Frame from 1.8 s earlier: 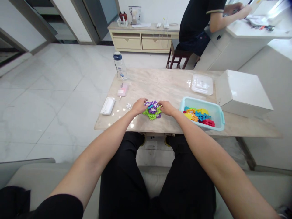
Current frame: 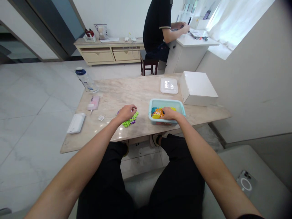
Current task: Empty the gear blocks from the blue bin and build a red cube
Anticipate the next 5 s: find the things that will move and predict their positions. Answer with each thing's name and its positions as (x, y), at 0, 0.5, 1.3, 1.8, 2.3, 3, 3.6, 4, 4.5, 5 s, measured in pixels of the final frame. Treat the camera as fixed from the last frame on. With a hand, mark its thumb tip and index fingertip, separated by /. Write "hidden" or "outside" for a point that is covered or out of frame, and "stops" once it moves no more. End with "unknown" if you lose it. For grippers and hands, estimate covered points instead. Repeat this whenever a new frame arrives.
yellow and orange gear blocks: (158, 114) (157, 113) (156, 113) (166, 104) (151, 99) (122, 107) (123, 110) (126, 112) stops
left hand: (136, 110)/(136, 110) (134, 111)/(134, 112) (133, 114)/(134, 115) (135, 114)/(136, 115) (137, 104)/(139, 109) (122, 109)/(119, 110) (123, 110)/(120, 110) (124, 111)/(123, 111) (124, 113)/(122, 112) (126, 114)/(124, 112)
right hand: (159, 119)/(161, 114) (156, 116)/(161, 116) (155, 117)/(158, 115) (164, 107)/(166, 106) (149, 98)/(151, 98) (121, 111)/(122, 108) (124, 114)/(125, 113) (125, 117)/(127, 114) (124, 117)/(127, 115) (127, 115)/(127, 114)

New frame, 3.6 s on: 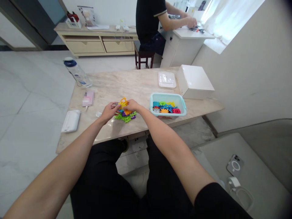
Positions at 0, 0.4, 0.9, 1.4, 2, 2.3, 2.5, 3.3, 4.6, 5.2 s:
yellow and orange gear blocks: (124, 105) (126, 107) (126, 108) (126, 107) (126, 106) (126, 105) (126, 105) (127, 107) (131, 107) (126, 109)
left hand: (122, 105)/(120, 105) (124, 106)/(122, 106) (124, 108)/(122, 107) (127, 109)/(124, 107) (127, 108)/(123, 107) (126, 106)/(122, 107) (126, 106)/(122, 107) (123, 104)/(121, 108) (119, 112)/(118, 112) (108, 115)/(108, 112)
right hand: (123, 109)/(125, 108) (125, 112)/(127, 109) (124, 112)/(127, 110) (127, 110)/(127, 108) (128, 110)/(128, 108) (126, 107)/(127, 105) (126, 108)/(128, 105) (130, 108)/(130, 105) (132, 106)/(132, 108) (133, 105)/(132, 105)

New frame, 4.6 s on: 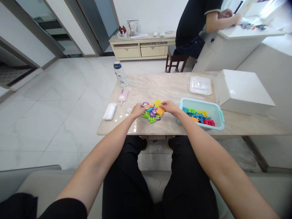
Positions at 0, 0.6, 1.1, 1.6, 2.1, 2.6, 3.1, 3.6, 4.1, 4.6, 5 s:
yellow and orange gear blocks: (158, 107) (153, 108) (157, 109) (153, 108) (154, 107) (155, 106) (155, 104) (154, 103) stops
left hand: (146, 109)/(145, 109) (136, 110)/(136, 108) (134, 110)/(133, 107) (143, 108)/(144, 107) (153, 124)/(146, 107) (154, 121)/(151, 107) (158, 129)/(154, 108) (150, 128)/(149, 107) (153, 120)/(150, 104) (147, 124)/(146, 106) (148, 123)/(147, 106)
right hand: (160, 106)/(159, 109) (160, 106)/(159, 105) (141, 109)/(142, 107) (156, 111)/(155, 109) (161, 109)/(165, 108) (163, 110)/(167, 107) (158, 109)/(159, 110) (158, 104)/(159, 103) (157, 107)/(158, 106) (162, 108)/(160, 106) (159, 105)/(156, 100)

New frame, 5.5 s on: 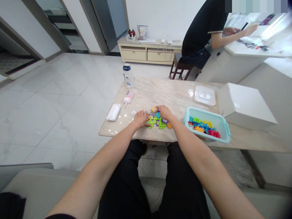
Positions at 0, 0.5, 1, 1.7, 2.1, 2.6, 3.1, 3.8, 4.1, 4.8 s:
green and purple gear blocks: (156, 120) (158, 122) (158, 121) (158, 121) (161, 121) stops
yellow and orange gear blocks: (154, 110) (154, 111) (157, 110) (160, 111) (163, 111) (160, 110) (166, 110) stops
left hand: (151, 127)/(147, 112) (152, 129)/(149, 115) (155, 122)/(149, 112) (156, 114)/(153, 109) (158, 116)/(156, 109) (168, 114)/(166, 109) (161, 112)/(159, 108) (158, 112)/(157, 109) stops
right hand: (161, 111)/(156, 108) (160, 113)/(155, 110) (164, 112)/(160, 106) (162, 123)/(164, 117) (178, 121)/(172, 119) (194, 120)/(192, 119) (190, 127)/(188, 121) (190, 129)/(188, 124) (190, 129)/(189, 124) (189, 130)/(188, 122)

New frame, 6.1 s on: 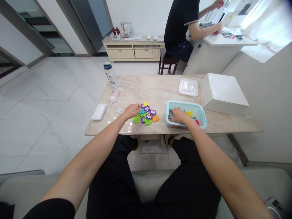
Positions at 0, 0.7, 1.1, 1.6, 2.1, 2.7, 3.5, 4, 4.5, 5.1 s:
gray gear blocks: (172, 115) (171, 116) (173, 116) (172, 116) (171, 117) (172, 114) (186, 104) (167, 98) (149, 98) (146, 103)
red gear block: hidden hidden hidden hidden hidden hidden hidden (158, 99) (139, 98) (138, 112)
left hand: (140, 109)/(141, 108) (140, 109)/(140, 108) (140, 109)/(140, 108) (145, 103)/(147, 103) (144, 105)/(146, 104) (144, 102)/(147, 102) (152, 102)/(154, 101) (165, 97)/(163, 102) (144, 98)/(143, 99) (139, 105)/(138, 109)
right hand: (170, 120)/(171, 114) (170, 120)/(172, 115) (171, 120)/(173, 115) (172, 120)/(171, 116) (172, 122)/(172, 116) (173, 117)/(174, 114) (180, 106)/(182, 107) (162, 101)/(163, 100) (147, 100)/(150, 100) (146, 106)/(148, 105)

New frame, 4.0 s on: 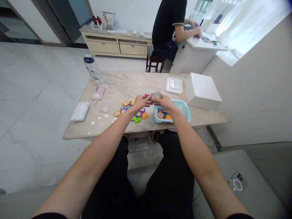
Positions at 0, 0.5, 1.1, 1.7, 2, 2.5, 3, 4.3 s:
gray gear blocks: (156, 96) (137, 96) (135, 101) (134, 103) (136, 105) (133, 107) (130, 106) (130, 106)
red gear block: (147, 96) (127, 95) (126, 110) (124, 112) stops
left hand: (154, 95)/(152, 100) (133, 96)/(131, 97) (127, 103)/(127, 108) (131, 105)/(129, 104) (124, 104)/(122, 102) (131, 104)/(130, 106) (125, 108)/(124, 107) (145, 103)/(147, 102)
right hand: (151, 99)/(152, 98) (136, 98)/(139, 97) (135, 104)/(137, 103) (136, 106)/(138, 106) (137, 108)/(139, 108) (137, 108)/(138, 108) (147, 98)/(144, 96) (169, 112)/(169, 107)

